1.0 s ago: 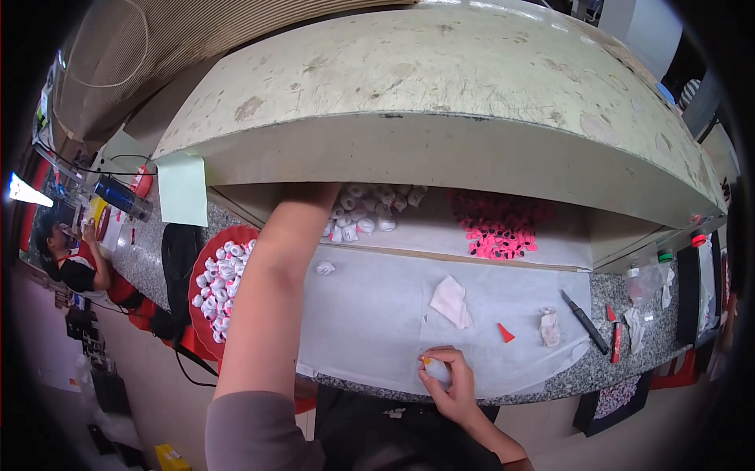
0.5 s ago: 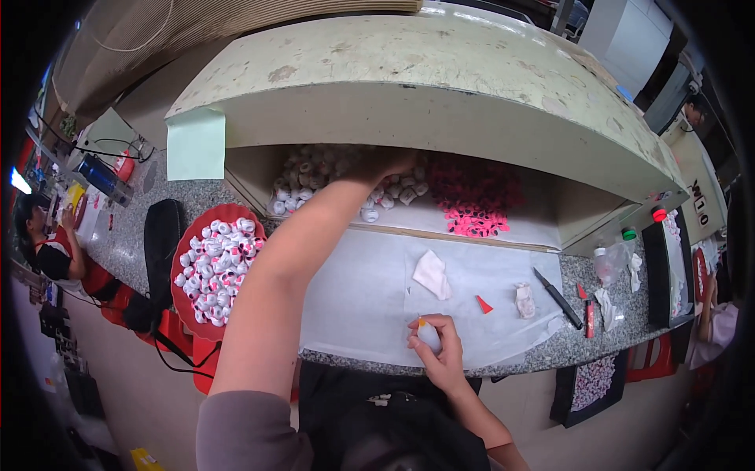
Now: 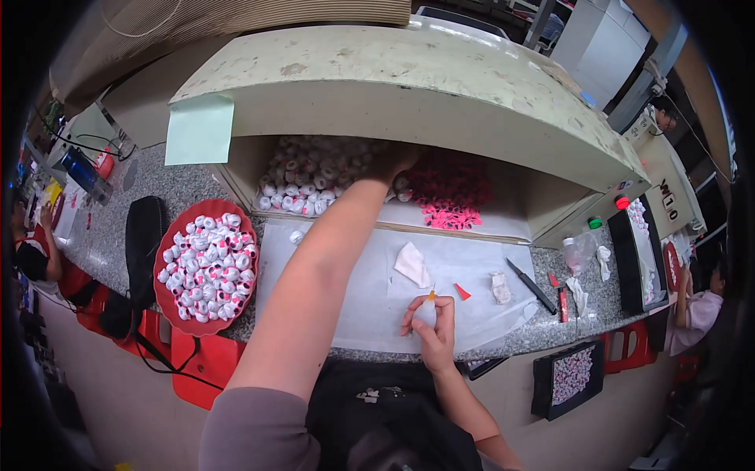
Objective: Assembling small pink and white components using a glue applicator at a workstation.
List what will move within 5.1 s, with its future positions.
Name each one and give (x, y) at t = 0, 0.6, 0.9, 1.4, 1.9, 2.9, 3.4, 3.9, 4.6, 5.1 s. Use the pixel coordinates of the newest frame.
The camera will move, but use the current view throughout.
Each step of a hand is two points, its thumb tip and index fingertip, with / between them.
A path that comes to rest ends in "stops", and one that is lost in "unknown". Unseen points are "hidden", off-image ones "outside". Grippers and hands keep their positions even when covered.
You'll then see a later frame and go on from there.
translucent glue bottle with orange tip: (426, 314) (444, 310) (459, 319) (426, 351) (428, 356) (423, 361) (451, 284) (435, 211) (414, 314) (431, 322)
white round toy part with pink mark: hidden (393, 261) (379, 303) (378, 309) (379, 309) (383, 314) (349, 291) (349, 291) (380, 313) (371, 306)
small pink and black piece: hidden hidden hidden hidden hidden hidden hidden hidden (384, 297) (394, 322)
left hand: (421, 130)/(417, 120) (384, 267)/(391, 251) (370, 314)/(372, 296) (375, 322)/(373, 296) (376, 324)/(374, 297) (381, 329)/(382, 304) (350, 306)/(344, 281) (350, 305)/(343, 282) (378, 328)/(377, 302) (371, 320)/(365, 297)
right hand: (415, 322)/(426, 306) (441, 318)/(445, 291) (452, 324)/(470, 310) (401, 365)/(438, 347) (400, 373)/(433, 350) (397, 381)/(431, 354) (437, 296)/(448, 272) (434, 215)/(436, 205) (394, 310)/(392, 303) (398, 324)/(402, 317)

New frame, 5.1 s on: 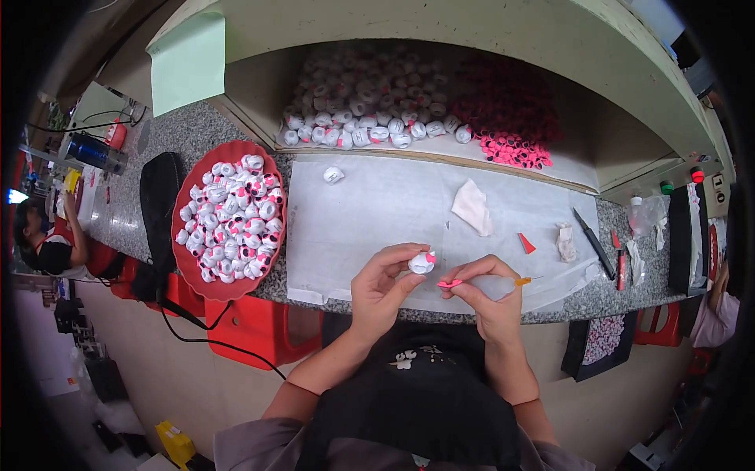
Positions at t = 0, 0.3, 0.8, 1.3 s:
translucent glue bottle with orange tip: (493, 286) (486, 286) (474, 290) (478, 294)
white round toy part with pink mark: (421, 263) (430, 267) (427, 275) (438, 290)
small pink and black piece: (449, 284) (434, 287) (435, 278) (444, 295)
left hand: (420, 280)/(414, 251) (424, 282)/(425, 260) (423, 289)/(426, 265) (427, 301)/(435, 284)
right hand: (453, 286)/(459, 278) (445, 292)/(454, 285) (440, 288)/(451, 276) (435, 306)/(445, 286)

